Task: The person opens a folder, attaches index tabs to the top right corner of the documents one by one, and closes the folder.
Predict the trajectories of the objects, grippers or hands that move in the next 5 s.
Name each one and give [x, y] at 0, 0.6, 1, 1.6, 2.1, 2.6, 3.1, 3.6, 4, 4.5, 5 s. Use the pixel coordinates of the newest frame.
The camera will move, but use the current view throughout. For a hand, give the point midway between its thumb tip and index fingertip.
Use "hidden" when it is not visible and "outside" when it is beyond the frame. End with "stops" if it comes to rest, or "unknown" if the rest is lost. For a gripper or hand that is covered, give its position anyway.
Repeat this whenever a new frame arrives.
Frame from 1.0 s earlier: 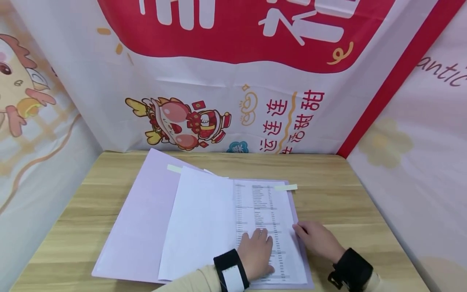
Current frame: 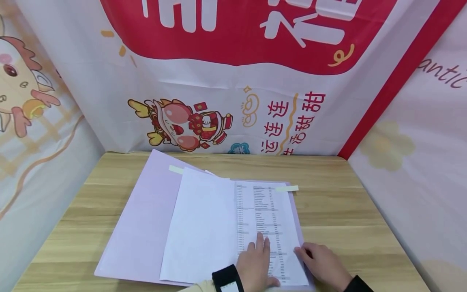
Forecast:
printed sheet with a tab attached: [268, 230] [268, 230] [268, 228] [266, 227] [265, 226] [262, 221] [245, 209] [210, 224] [204, 227] stops
left hand: [272, 260] [271, 258] [277, 268] [275, 270] [270, 262] [263, 257] [240, 249] [189, 248] [174, 254] [170, 258] [164, 261]
right hand: [289, 251] [289, 247] [287, 244] [289, 236] [287, 224] [266, 208] [244, 204] [226, 211] [223, 216] stops

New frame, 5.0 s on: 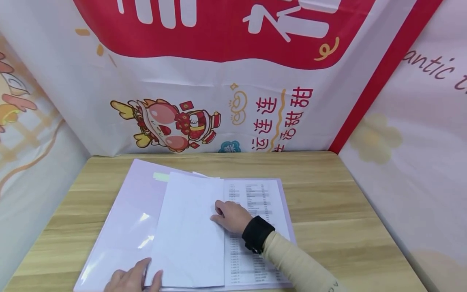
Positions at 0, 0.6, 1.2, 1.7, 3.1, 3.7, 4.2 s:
left hand: [152, 266] [150, 260] [196, 248] [229, 260] [229, 267] stops
right hand: [212, 217] [217, 215] [239, 242] [258, 275] outside outside outside

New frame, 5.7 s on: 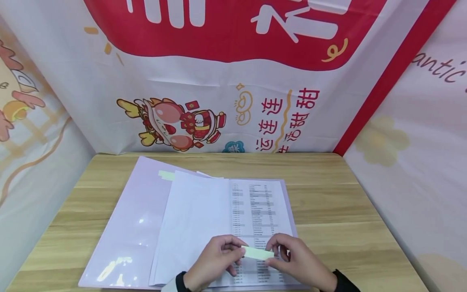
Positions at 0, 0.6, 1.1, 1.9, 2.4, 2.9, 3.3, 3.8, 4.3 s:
pad of pale yellow index tabs: [257, 253] [256, 256] [256, 256] [254, 256] [252, 256] [255, 255] [255, 254] [253, 253] [242, 253]
left hand: [243, 247] [245, 251] [245, 250] [245, 254] [255, 257] [251, 258] [250, 260] [249, 258] [247, 257]

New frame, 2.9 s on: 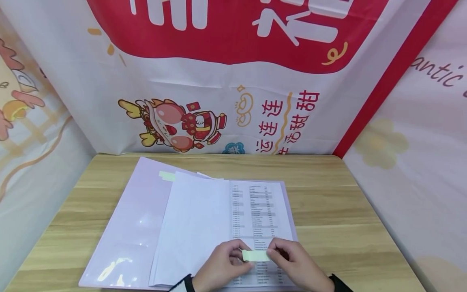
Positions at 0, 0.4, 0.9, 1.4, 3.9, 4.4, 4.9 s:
pad of pale yellow index tabs: [255, 255] [255, 255] [253, 253] [242, 254] hidden hidden hidden
single pale yellow index tab: hidden hidden [262, 253] [263, 253] [267, 243] [280, 216] [294, 184]
left hand: [251, 259] [250, 260] [248, 259] [247, 258] outside [262, 249] [262, 186]
right hand: [263, 254] [265, 255] [267, 253] [271, 252] [275, 242] [288, 217] [301, 186]

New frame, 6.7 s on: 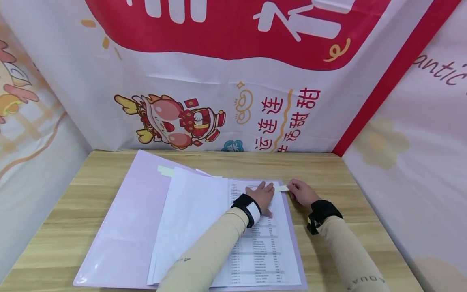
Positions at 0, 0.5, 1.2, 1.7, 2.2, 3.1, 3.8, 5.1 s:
right hand: [285, 188] [285, 188] [285, 189] [283, 188] [271, 192] [280, 189] [275, 188] [276, 190]

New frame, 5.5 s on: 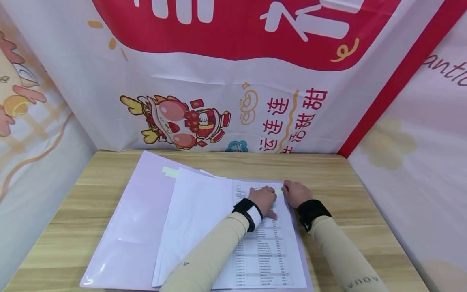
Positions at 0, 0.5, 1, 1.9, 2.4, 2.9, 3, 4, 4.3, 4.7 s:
left hand: [272, 209] [272, 209] [272, 208] [275, 248] [273, 259] stops
right hand: [280, 189] [279, 191] [283, 190] [283, 189] [285, 197] [286, 217] [287, 223] [296, 257] [295, 256] [288, 251]

